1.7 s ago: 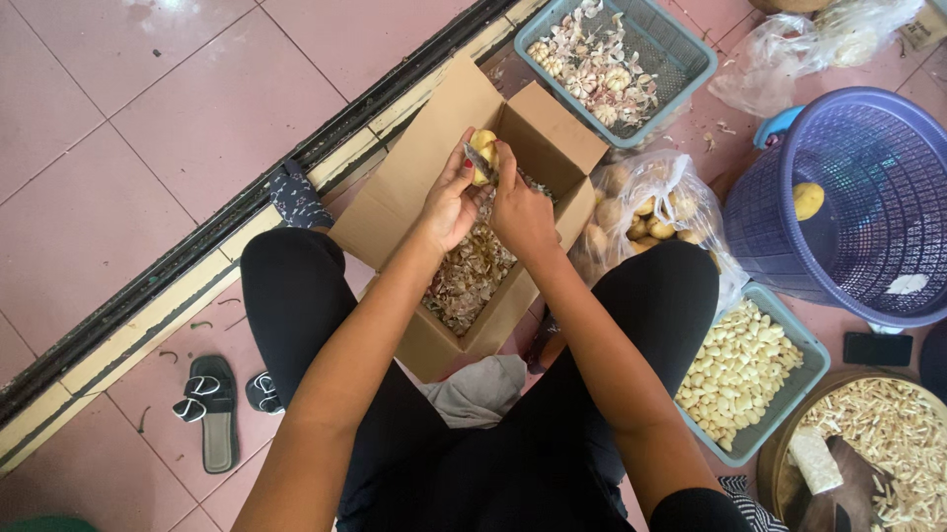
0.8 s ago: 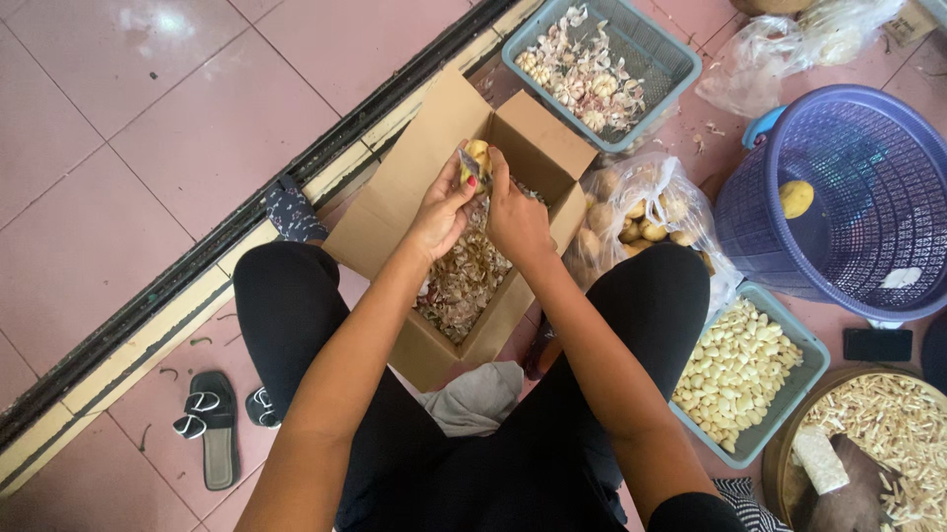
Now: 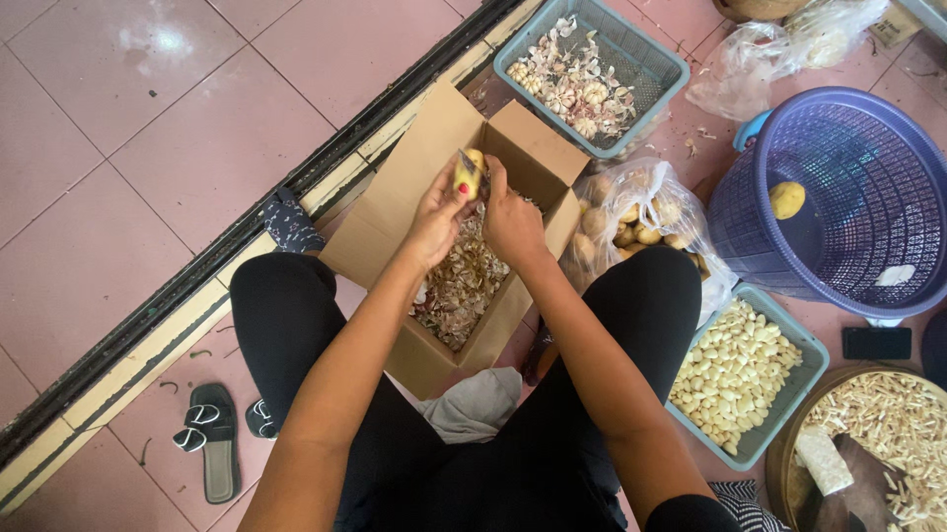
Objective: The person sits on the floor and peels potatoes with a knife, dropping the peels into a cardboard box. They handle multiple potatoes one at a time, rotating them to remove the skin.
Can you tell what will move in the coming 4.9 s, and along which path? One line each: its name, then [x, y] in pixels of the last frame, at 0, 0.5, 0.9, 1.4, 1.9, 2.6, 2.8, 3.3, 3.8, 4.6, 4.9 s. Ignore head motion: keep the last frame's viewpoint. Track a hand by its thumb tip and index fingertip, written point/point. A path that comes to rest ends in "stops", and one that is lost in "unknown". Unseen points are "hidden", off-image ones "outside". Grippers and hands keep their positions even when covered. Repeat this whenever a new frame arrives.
partly peeled yellow potato: [469, 173] [475, 186] [469, 178] [463, 189] [458, 180] [464, 182] [456, 180] [465, 191] [472, 195] stops
small paring knife: [472, 167] [483, 165] [474, 179] [475, 175] [462, 188] [469, 179] [461, 179] [467, 179] [476, 181] [477, 174] [481, 170]
left hand: [467, 190]/[461, 157] [468, 202]/[465, 166] [458, 189]/[460, 159] [453, 195]/[456, 170] [456, 196]/[449, 161] [457, 196]/[455, 164] [451, 194]/[449, 165] [456, 202]/[459, 174] [463, 206]/[466, 174] [458, 195]/[471, 177] [464, 198]/[478, 176]

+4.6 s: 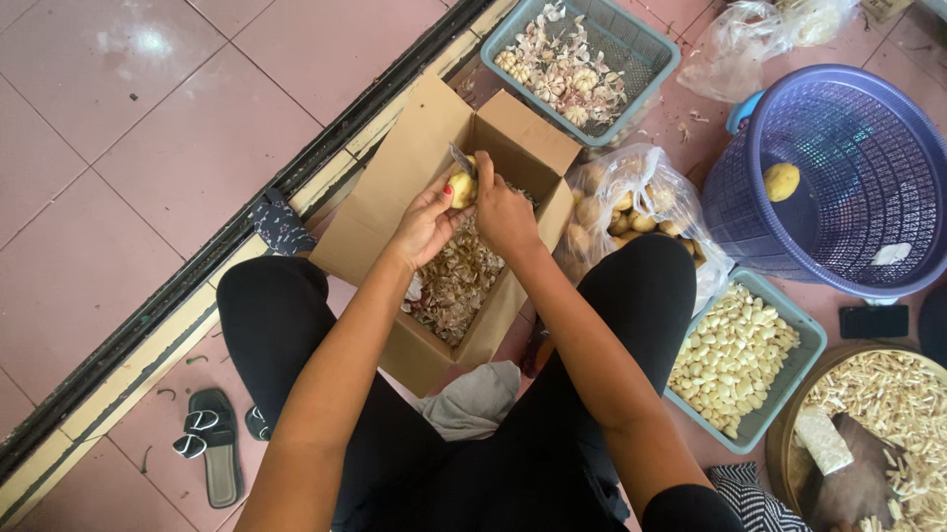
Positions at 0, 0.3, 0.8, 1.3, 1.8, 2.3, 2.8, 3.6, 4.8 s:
partly peeled yellow potato: [462, 185] [465, 189] [468, 195] [474, 189] [456, 171] [457, 177] [462, 186] [449, 162] [449, 176]
small paring knife: [466, 164] [470, 160] [472, 165] [488, 160] [460, 178] [462, 174] [468, 171] [461, 166] [448, 179]
left hand: [448, 186]/[461, 167] [453, 189]/[467, 166] [456, 197]/[468, 173] [464, 201]/[467, 168] [460, 192]/[450, 147] [464, 199]/[449, 158] [466, 206]/[458, 166] [443, 177]/[430, 142] [445, 191]/[433, 160]
right hand: [485, 202]/[485, 151] [484, 198]/[490, 160] [486, 203]/[492, 177] [497, 192]/[500, 161] [486, 211]/[482, 148] [481, 203]/[486, 156] [478, 204]/[483, 159] [477, 204]/[478, 153] [471, 208]/[474, 171]

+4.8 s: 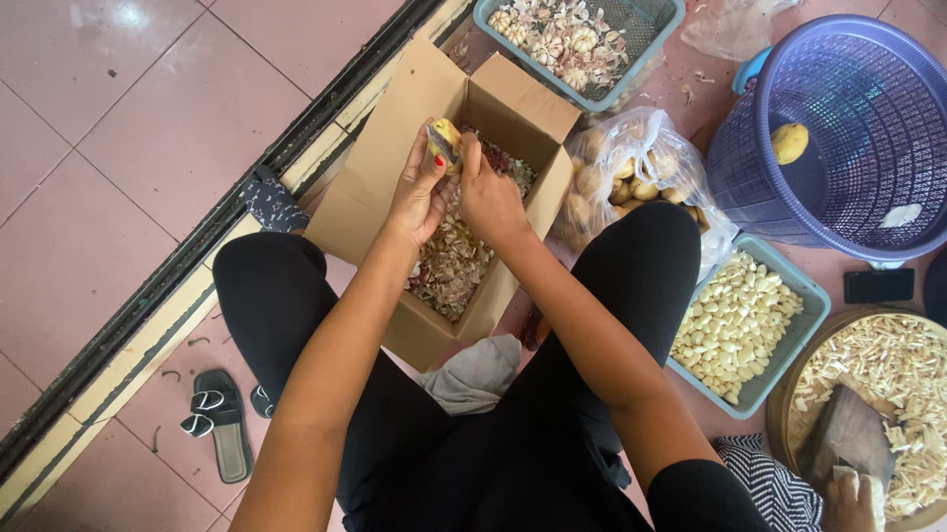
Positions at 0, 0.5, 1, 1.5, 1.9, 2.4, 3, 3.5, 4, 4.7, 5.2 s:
partly peeled yellow potato: [445, 143] [455, 143] [452, 138] [458, 147] [455, 141] [451, 138] [460, 148] [456, 148] [455, 141] [467, 149] [431, 124]
small paring knife: [444, 146] [465, 135] [451, 145] [455, 142] [458, 131] [450, 138] [458, 134] [462, 132] [456, 132] [488, 118] [433, 136]
left hand: [442, 159]/[428, 127] [447, 154]/[442, 119] [439, 151]/[437, 117] [447, 160]/[447, 131] [440, 151]/[441, 123] [438, 149]/[438, 116] [449, 156]/[449, 125] [443, 152]/[453, 124] [440, 148]/[445, 116] [452, 159]/[457, 120] [428, 144]/[415, 107]
right hand: [468, 176]/[471, 137] [479, 173]/[485, 113] [470, 174]/[473, 118] [472, 172]/[482, 131] [477, 172]/[481, 120] [470, 169]/[474, 116] [474, 170]/[485, 126] [481, 171]/[480, 113] [478, 170]/[475, 103] [493, 158]/[503, 115] [462, 180]/[457, 114]

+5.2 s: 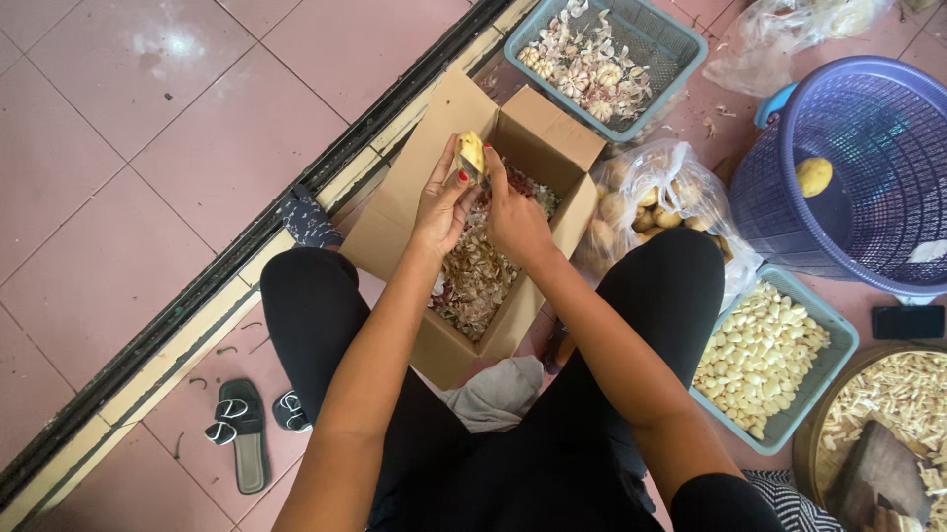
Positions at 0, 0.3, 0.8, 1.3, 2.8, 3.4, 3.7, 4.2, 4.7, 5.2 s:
partly peeled yellow potato: [469, 155] [479, 161] [484, 167] [486, 165] [487, 179] [481, 170] [468, 165] stops
small paring knife: [472, 167] [483, 170] [494, 160] [488, 169] [494, 164] [514, 153] [489, 167] [483, 167] [478, 173] [484, 163]
left hand: [466, 173]/[454, 139] [479, 179]/[466, 141] [482, 180]/[469, 145] [484, 184]/[473, 145] [470, 177]/[479, 157] [465, 173]/[471, 150] [457, 169]/[459, 145] [462, 170]/[458, 146] [469, 174]/[442, 139] [470, 178]/[447, 145]
right hand: [497, 208]/[496, 147] [505, 200]/[505, 153] [509, 200]/[516, 145] [506, 201]/[509, 144] [511, 199]/[513, 147] [526, 192]/[528, 148] [505, 200]/[504, 150] [500, 208]/[499, 157] stops

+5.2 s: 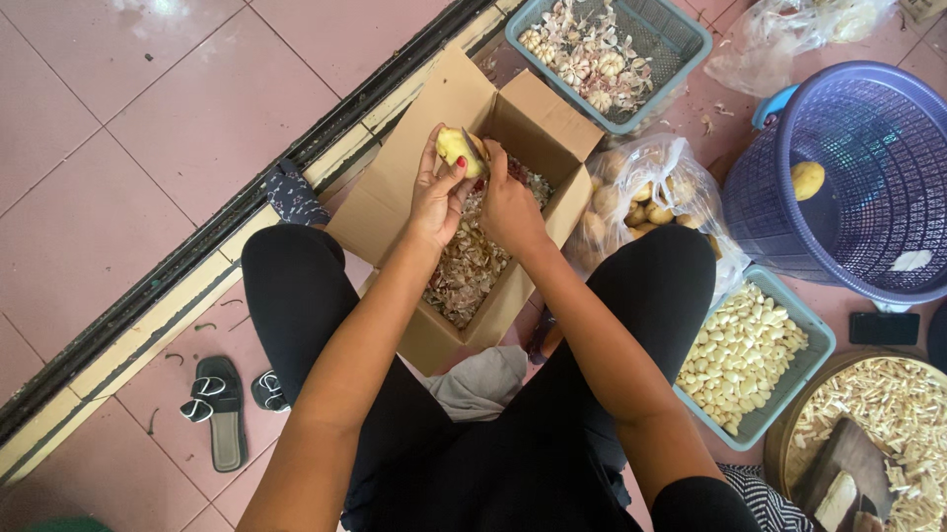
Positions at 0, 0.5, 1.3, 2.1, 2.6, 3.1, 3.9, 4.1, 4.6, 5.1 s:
partly peeled yellow potato: [460, 152] [457, 150] [455, 151] [466, 159] [474, 166] [447, 155] [441, 162] [442, 165] [458, 171] [452, 165]
small paring knife: [475, 148] [465, 157] [464, 157] [476, 154] [487, 155] [453, 164] [446, 168] [446, 173] [458, 163] [455, 161]
left hand: [461, 163]/[439, 128] [455, 156]/[441, 131] [437, 146]/[441, 127] [455, 155]/[451, 131] [453, 156]/[464, 138] [425, 141]/[449, 135] [412, 149]/[441, 138] [414, 147]/[441, 136] [433, 152]/[460, 146] [432, 144]/[454, 144]
right hand: [489, 197]/[494, 137] [486, 194]/[492, 139] [489, 197]/[486, 138] [491, 192]/[498, 147] [494, 192]/[501, 146] [482, 202]/[473, 144] [481, 201]/[467, 151] [478, 200]/[465, 149] [479, 198]/[484, 154] [477, 199]/[474, 142]

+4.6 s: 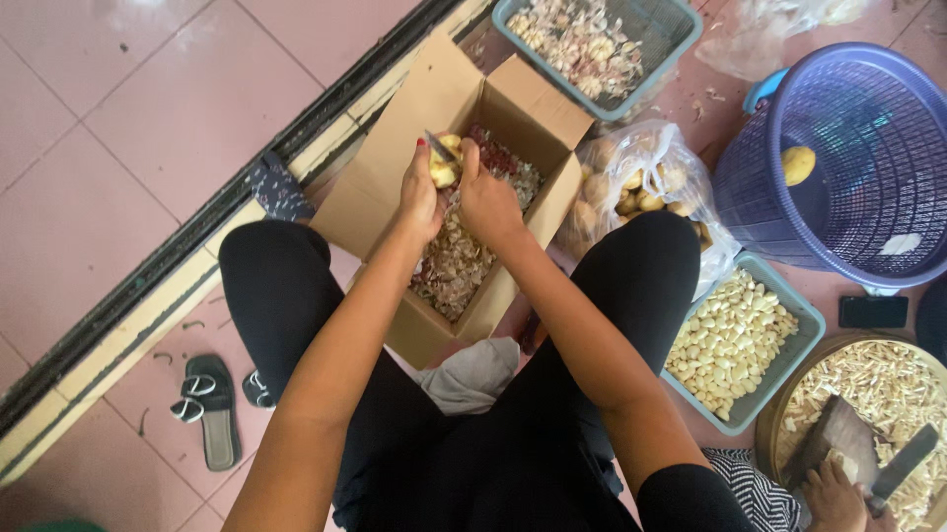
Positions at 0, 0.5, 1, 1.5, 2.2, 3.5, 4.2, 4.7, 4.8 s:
small paring knife: [444, 151] [440, 148] [438, 151] [446, 143] [443, 146] [445, 142] [455, 135] [452, 145] [436, 156]
left hand: [418, 140]/[446, 133] [416, 131]/[440, 132] [411, 132]/[432, 126] [431, 137]/[448, 132] [413, 136]/[434, 130] [427, 140]/[445, 141] [433, 142]/[452, 139] [417, 139]/[432, 125] [412, 140]/[420, 119]
right hand: [466, 187]/[469, 141] [464, 187]/[459, 129] [466, 191]/[465, 124] [468, 179]/[477, 130] [469, 185]/[463, 122] [470, 175]/[473, 134] [476, 172]/[476, 140] [478, 189]/[475, 132] [468, 196]/[465, 133]

